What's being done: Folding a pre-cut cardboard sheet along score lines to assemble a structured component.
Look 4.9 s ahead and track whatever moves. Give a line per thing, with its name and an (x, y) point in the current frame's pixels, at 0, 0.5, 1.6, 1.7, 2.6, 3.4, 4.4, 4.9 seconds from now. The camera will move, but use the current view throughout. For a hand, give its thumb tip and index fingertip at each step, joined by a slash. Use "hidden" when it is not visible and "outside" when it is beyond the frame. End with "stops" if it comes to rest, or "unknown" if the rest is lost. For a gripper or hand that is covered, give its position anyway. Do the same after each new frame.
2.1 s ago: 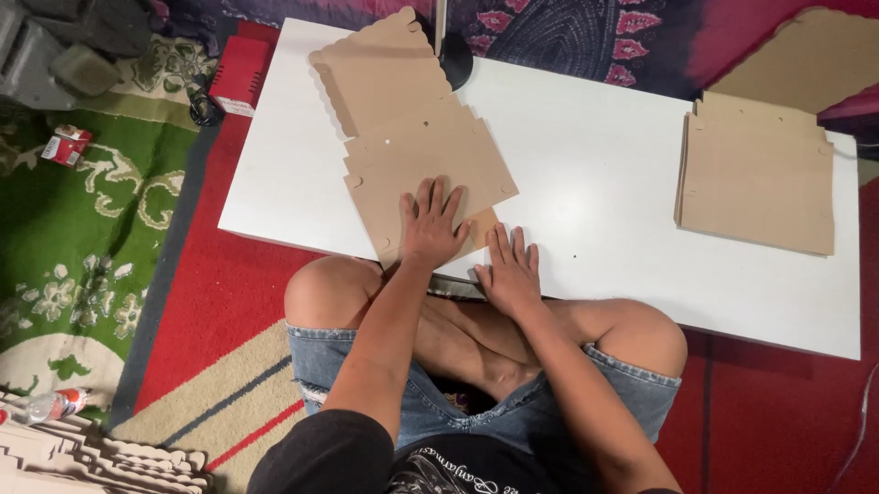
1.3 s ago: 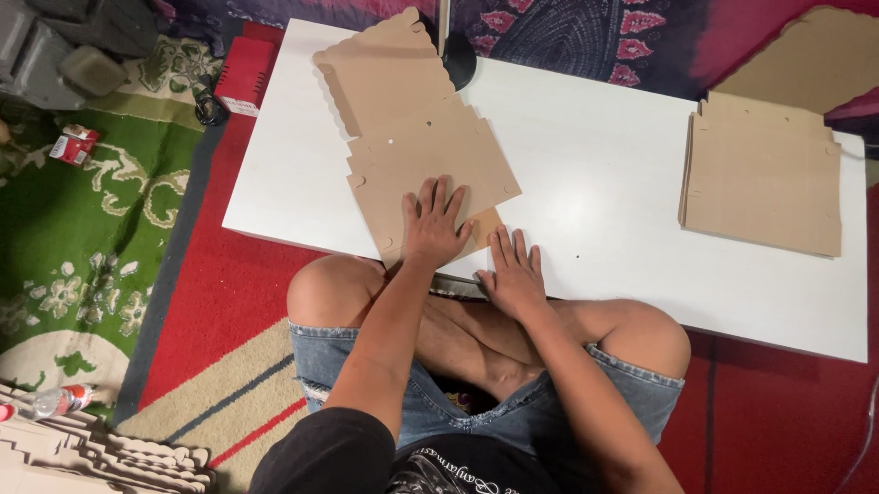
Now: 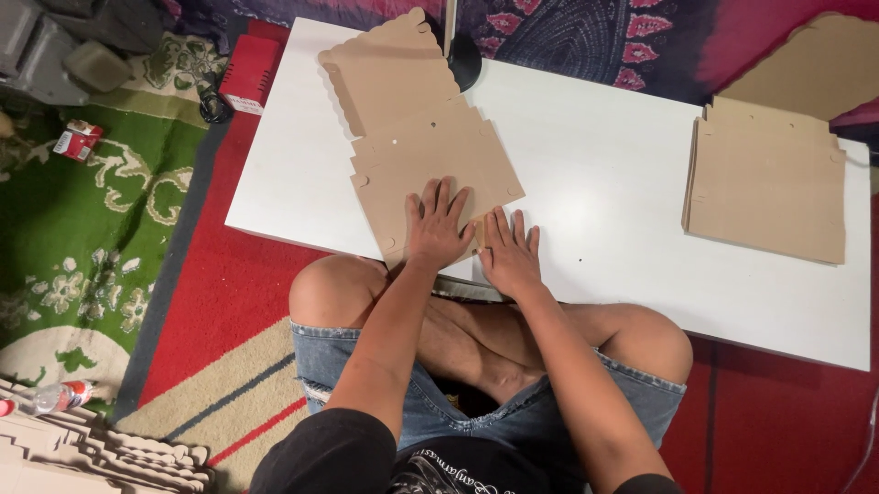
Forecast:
right hand: (480, 247)/(489, 216) (478, 271)/(491, 239) (481, 255)/(492, 225) (480, 247)/(490, 217) (482, 246)/(491, 215) (481, 258)/(493, 228) (481, 252)/(493, 221) (483, 262)/(495, 230)

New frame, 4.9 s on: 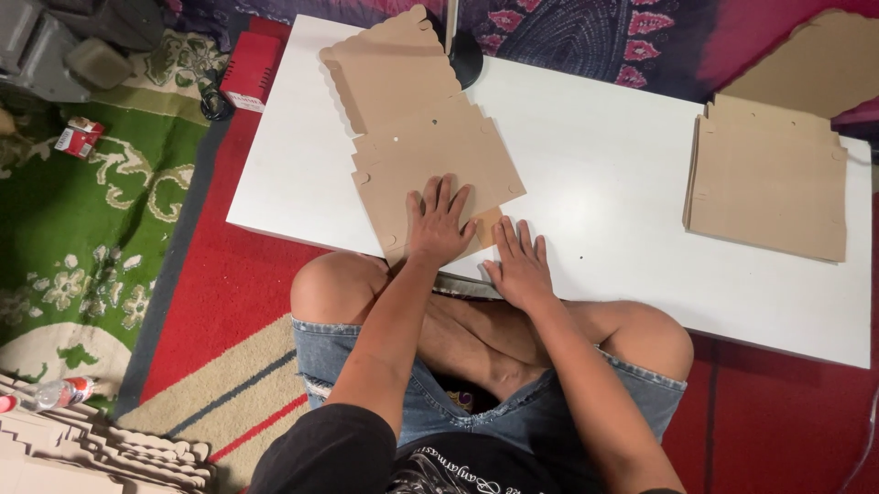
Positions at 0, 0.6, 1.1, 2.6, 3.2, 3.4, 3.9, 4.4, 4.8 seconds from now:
right hand: (484, 259)/(497, 227) (479, 242)/(491, 211) (484, 267)/(499, 236) (479, 242)/(490, 211) (483, 256)/(495, 225) (480, 242)/(491, 211) (485, 270)/(498, 238) (477, 242)/(490, 211) (482, 266)/(496, 233)

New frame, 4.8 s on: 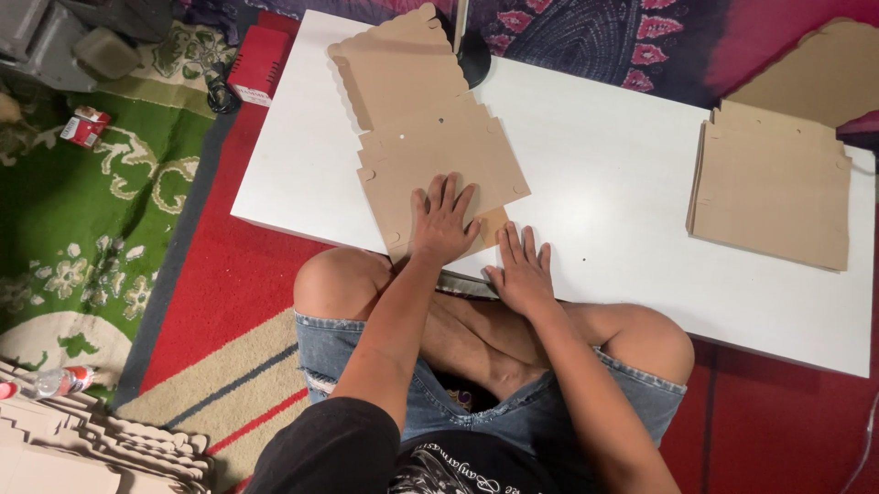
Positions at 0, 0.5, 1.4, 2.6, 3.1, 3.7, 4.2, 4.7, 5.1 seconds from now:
right hand: (486, 265)/(500, 232) (481, 245)/(494, 214) (487, 257)/(497, 226) (481, 241)/(492, 211) (486, 264)/(498, 233) (486, 249)/(494, 217) (491, 264)/(502, 232) (487, 250)/(496, 218) (490, 267)/(501, 235)

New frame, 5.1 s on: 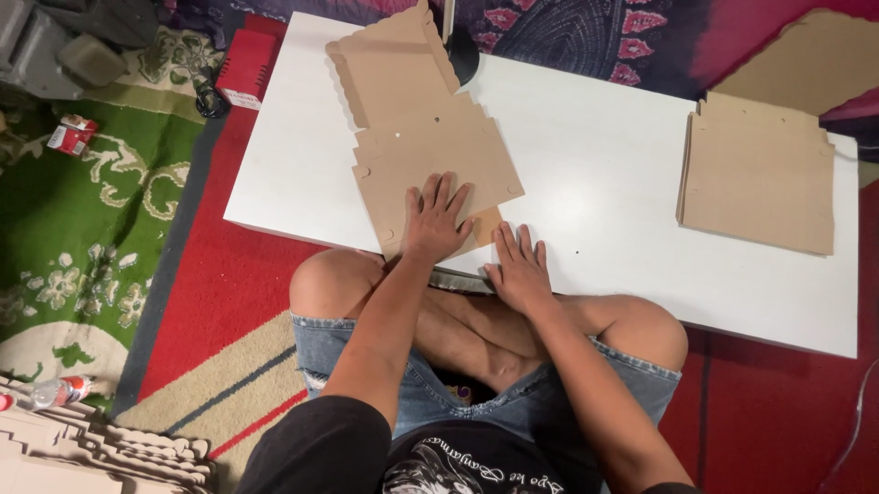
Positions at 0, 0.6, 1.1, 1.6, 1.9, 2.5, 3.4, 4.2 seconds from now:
right hand: (485, 263)/(495, 231) (480, 259)/(488, 227) (476, 247)/(484, 216) (481, 267)/(491, 234) (478, 257)/(489, 226) (481, 262)/(489, 230) (486, 254)/(486, 223) (481, 246)/(485, 214)

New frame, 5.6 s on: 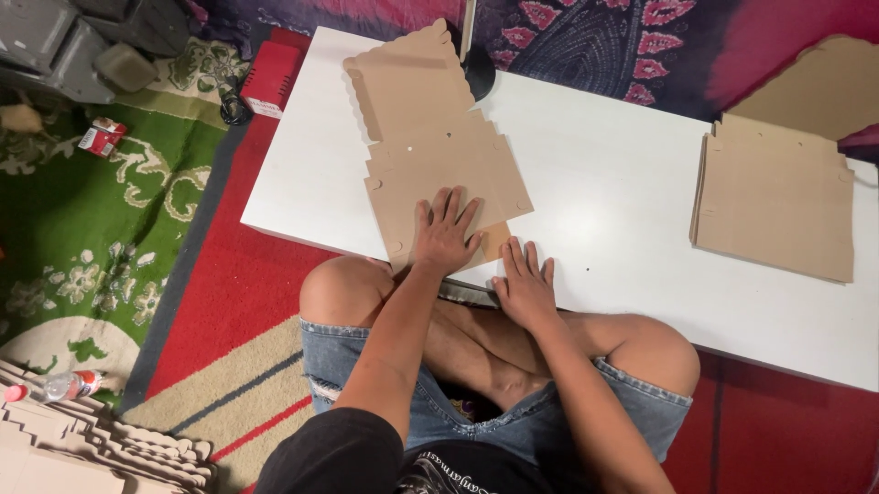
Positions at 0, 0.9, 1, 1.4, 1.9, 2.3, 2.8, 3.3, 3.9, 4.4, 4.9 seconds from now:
right hand: (494, 276)/(504, 245) (487, 276)/(500, 246) (488, 273)/(500, 243) (483, 254)/(493, 224) (488, 277)/(500, 247) (487, 255)/(496, 225) (494, 277)/(505, 247) (487, 255)/(496, 224) (493, 278)/(505, 247) (485, 259)/(496, 228) (489, 280)/(503, 249)

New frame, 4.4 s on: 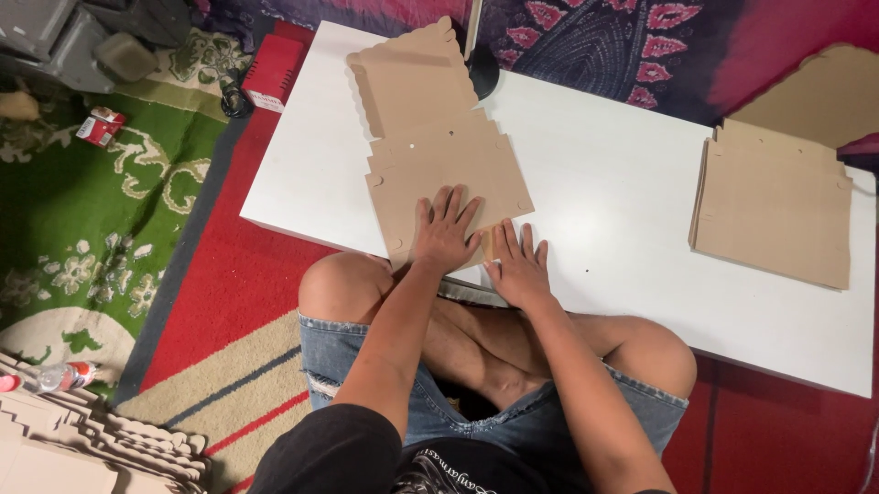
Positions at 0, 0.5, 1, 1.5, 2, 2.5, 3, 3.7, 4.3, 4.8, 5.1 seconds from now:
pre-cut brown cardboard sheet with scalloped edge: (439, 151) (440, 151) (439, 151) (440, 151) (440, 152) (445, 154) (455, 155) (460, 160) (475, 191) (504, 260) (548, 245)
left hand: (482, 232)/(478, 200) (481, 232)/(479, 200) (481, 232)/(478, 200) (482, 232)/(478, 200) (481, 232)/(477, 200) (444, 196)/(442, 171) (405, 193)/(370, 178) (417, 211)/(385, 197) (432, 233)/(430, 230) (455, 275)/(445, 251) (493, 221)/(486, 195)
right hand: (486, 259)/(498, 228) (490, 280)/(504, 250) (484, 257)/(495, 227) (489, 276)/(502, 247) (485, 263)/(498, 233) (519, 287)/(519, 270) (525, 282)/(524, 262) (541, 253)/(545, 233) (613, 241)/(587, 240) (612, 290)/(602, 276) (634, 309)/(631, 289)

